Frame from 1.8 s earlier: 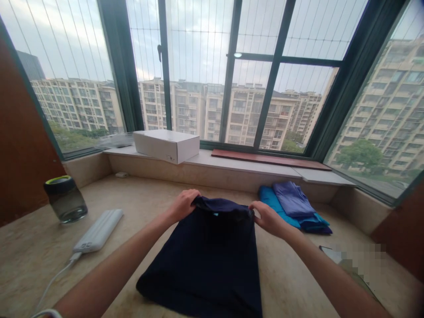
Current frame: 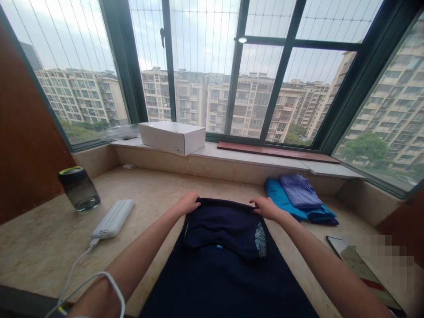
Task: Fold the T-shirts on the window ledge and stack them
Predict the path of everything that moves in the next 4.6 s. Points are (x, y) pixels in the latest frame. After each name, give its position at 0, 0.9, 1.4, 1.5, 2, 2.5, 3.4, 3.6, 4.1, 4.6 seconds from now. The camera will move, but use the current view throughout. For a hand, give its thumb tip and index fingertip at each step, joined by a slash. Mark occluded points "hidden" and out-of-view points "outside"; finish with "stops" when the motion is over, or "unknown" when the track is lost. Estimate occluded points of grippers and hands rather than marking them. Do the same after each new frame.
navy T-shirt with patterned sleeves: (224, 256) (231, 250) (226, 243) (227, 244) (236, 265) (250, 293) (243, 269) (244, 268) (243, 270) (235, 228)
left hand: (200, 202)/(200, 202) (200, 270)/(204, 255) (208, 238)/(211, 221) (212, 248)/(213, 228) outside/(229, 302) unknown
right hand: (248, 205)/(248, 200) (272, 269)/(262, 258) (250, 241)/(242, 227) (252, 232)/(242, 219) outside/(238, 314) outside/(279, 311) (248, 240)/(245, 224) (248, 239)/(245, 231) (249, 239)/(239, 239) (271, 226)/(247, 217)

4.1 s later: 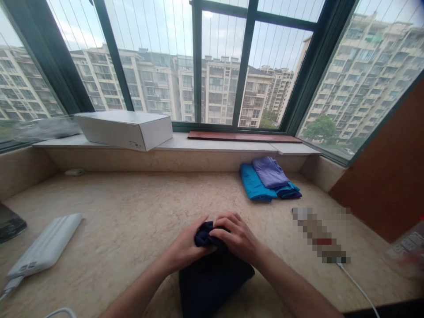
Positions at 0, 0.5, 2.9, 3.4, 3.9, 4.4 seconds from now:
navy T-shirt with patterned sleeves: (213, 269) (203, 227) (271, 171) (271, 177) stops
left hand: (214, 246)/(212, 225) (184, 208)/(193, 211) (202, 218)/(199, 225) (195, 219)/(192, 229) (196, 224)/(191, 236) (198, 226)/(192, 237)
right hand: (219, 234)/(209, 236) (238, 217)/(217, 210) (257, 168)/(261, 162) (239, 212)/(233, 208) (243, 212)/(238, 212) (242, 216)/(237, 216)

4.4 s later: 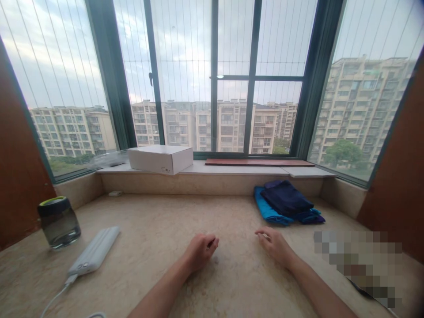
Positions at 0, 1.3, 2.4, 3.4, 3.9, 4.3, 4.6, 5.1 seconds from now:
navy T-shirt with patterned sleeves: (286, 197) (243, 210) (226, 267) (218, 261) (221, 260) (214, 258) (215, 253) (222, 244)
left hand: (218, 240)/(213, 253) (227, 240)/(226, 223) (220, 271)/(226, 262) (214, 239)/(216, 232) (216, 232)/(214, 231) (205, 222)/(210, 230) (213, 230)/(217, 229) (212, 224)/(210, 215)
right hand: (259, 235)/(254, 236) (253, 214)/(250, 222) (248, 232)/(247, 220) (233, 269)/(217, 270) (243, 247)/(235, 246) (224, 280)/(221, 265) (223, 293)/(210, 279) (236, 236)/(231, 223)

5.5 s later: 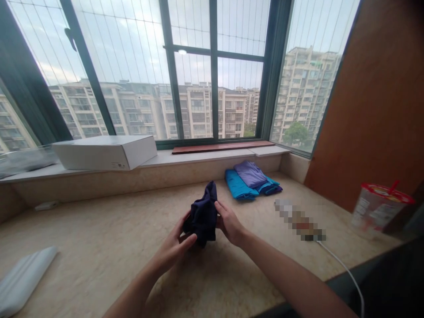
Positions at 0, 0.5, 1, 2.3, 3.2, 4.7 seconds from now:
navy T-shirt with patterned sleeves: (203, 216) (202, 215) (184, 243) (215, 232) hidden (100, 209)
lavender T-shirt: (250, 174) (250, 174) (250, 174) (250, 174) (250, 174) (194, 236)
left hand: (195, 231)/(192, 211) (169, 215)/(172, 211) (152, 217)/(149, 206) (128, 223)/(128, 216) unknown
right hand: (213, 201)/(207, 204) (230, 195)/(227, 199) (211, 220)/(211, 226) (272, 194)/(267, 187) (244, 193)/(243, 185) (198, 227)/(195, 215)

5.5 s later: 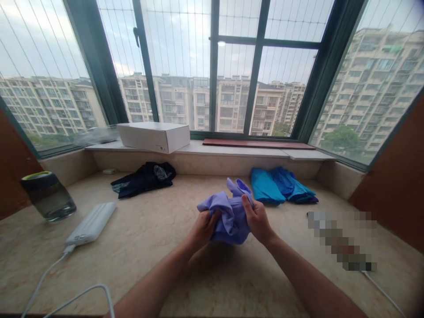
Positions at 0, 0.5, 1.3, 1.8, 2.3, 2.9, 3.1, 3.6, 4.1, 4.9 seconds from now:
lavender T-shirt: (229, 215) (233, 221) (241, 230) (204, 259) (214, 265) (204, 251) (178, 219) (151, 184) stops
teal blue T-shirt: (266, 186) (266, 186) (266, 186) (266, 186) (266, 186) (266, 186) (266, 186) (271, 183) (229, 206) (235, 209)
right hand: (243, 195)/(247, 212) (246, 207)/(238, 221) (238, 200)/(236, 199) (232, 192)/(248, 195) (233, 168)/(237, 162) (224, 194)/(215, 183) (252, 202)/(249, 190) (257, 191)/(253, 195) (234, 223)/(230, 202) (254, 195)/(242, 198)

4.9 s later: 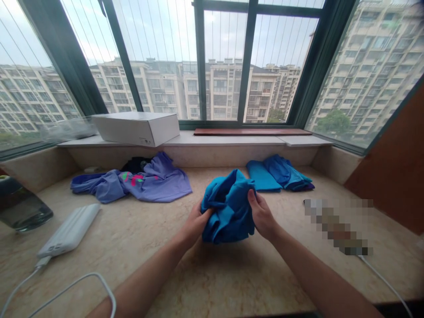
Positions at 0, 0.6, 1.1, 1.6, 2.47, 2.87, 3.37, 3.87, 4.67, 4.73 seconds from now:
teal blue T-shirt: (227, 208) (233, 218) (217, 205) (235, 209) (236, 226) (225, 211) (214, 212) (134, 184) stops
teal blue T-shirt: (263, 176) (263, 176) (263, 176) (263, 176) (263, 176) (263, 176) (263, 176) (261, 178) (225, 237) (229, 232)
left hand: (218, 204)/(216, 195) (216, 212)/(215, 217) (213, 208)/(213, 193) (183, 192)/(188, 189) (211, 216)/(212, 219) (171, 187)/(173, 184) (207, 183)/(204, 177) (194, 187)/(191, 179) (197, 186)/(194, 179) (194, 186)/(191, 179)
right hand: (249, 189)/(236, 192) (261, 181)/(253, 181) (238, 201)/(239, 185) unknown

